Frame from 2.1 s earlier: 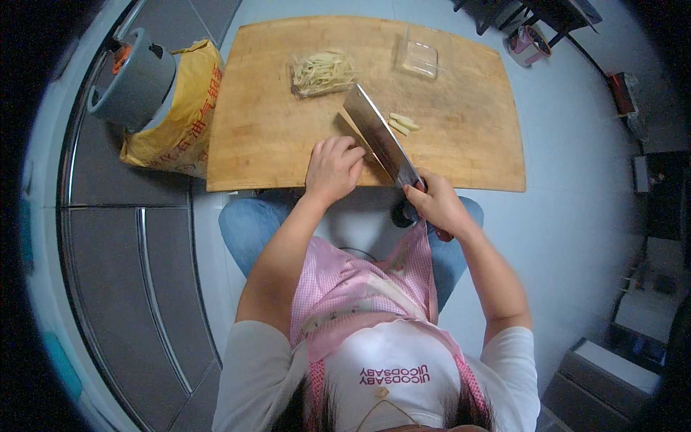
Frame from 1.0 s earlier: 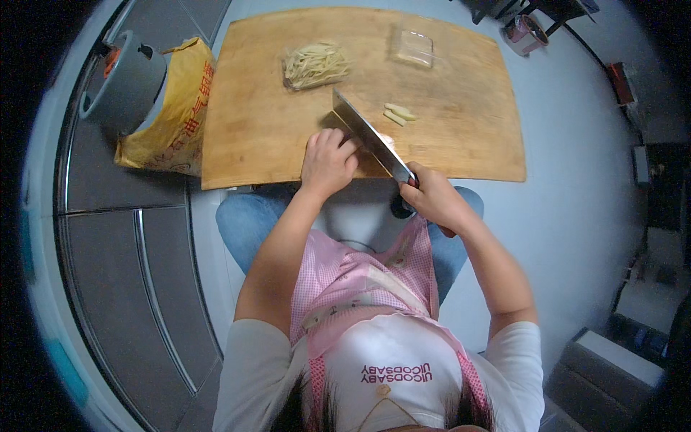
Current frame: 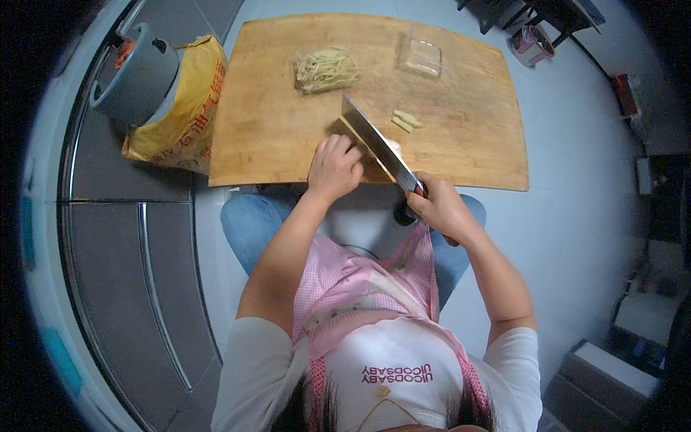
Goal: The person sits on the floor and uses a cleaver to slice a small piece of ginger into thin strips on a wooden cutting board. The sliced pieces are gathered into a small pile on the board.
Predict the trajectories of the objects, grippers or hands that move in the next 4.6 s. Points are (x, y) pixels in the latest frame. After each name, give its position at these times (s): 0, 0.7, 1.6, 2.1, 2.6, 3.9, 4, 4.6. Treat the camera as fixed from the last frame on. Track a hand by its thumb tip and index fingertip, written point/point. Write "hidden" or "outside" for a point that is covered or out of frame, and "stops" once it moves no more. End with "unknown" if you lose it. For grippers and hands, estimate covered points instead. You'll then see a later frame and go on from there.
steel cleaver with red-brown handle: (381, 148) (375, 142) (377, 146) (371, 136) (375, 139) (376, 136) (376, 137) (379, 146)
right hand: (412, 195)/(412, 190) (407, 189)/(408, 183) (410, 192)/(410, 186) (402, 183)/(404, 177) (405, 186)/(407, 182) (403, 180)/(409, 181) (403, 181)/(409, 182) (411, 194)/(410, 189)

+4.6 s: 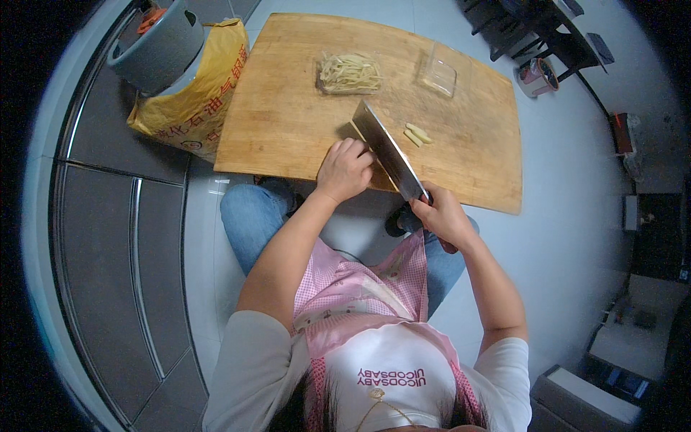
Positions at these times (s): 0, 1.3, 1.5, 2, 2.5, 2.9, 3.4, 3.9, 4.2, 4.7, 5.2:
left hand: (366, 167)/(369, 160) (358, 153)/(359, 148) (360, 160)/(360, 154) (362, 169)/(363, 163) (360, 171)/(363, 164) (361, 171)/(363, 165) (361, 171)/(362, 164) (360, 171)/(360, 165) (359, 173)/(358, 167) stops
right hand: (415, 204)/(413, 199) (409, 197)/(408, 189) (409, 195)/(407, 187) (409, 197)/(408, 189) (410, 201)/(409, 193) (408, 199)/(410, 195) (406, 196)/(407, 190) (408, 202)/(407, 194) (407, 204)/(406, 196) (401, 200)/(401, 192) (398, 201)/(401, 195)

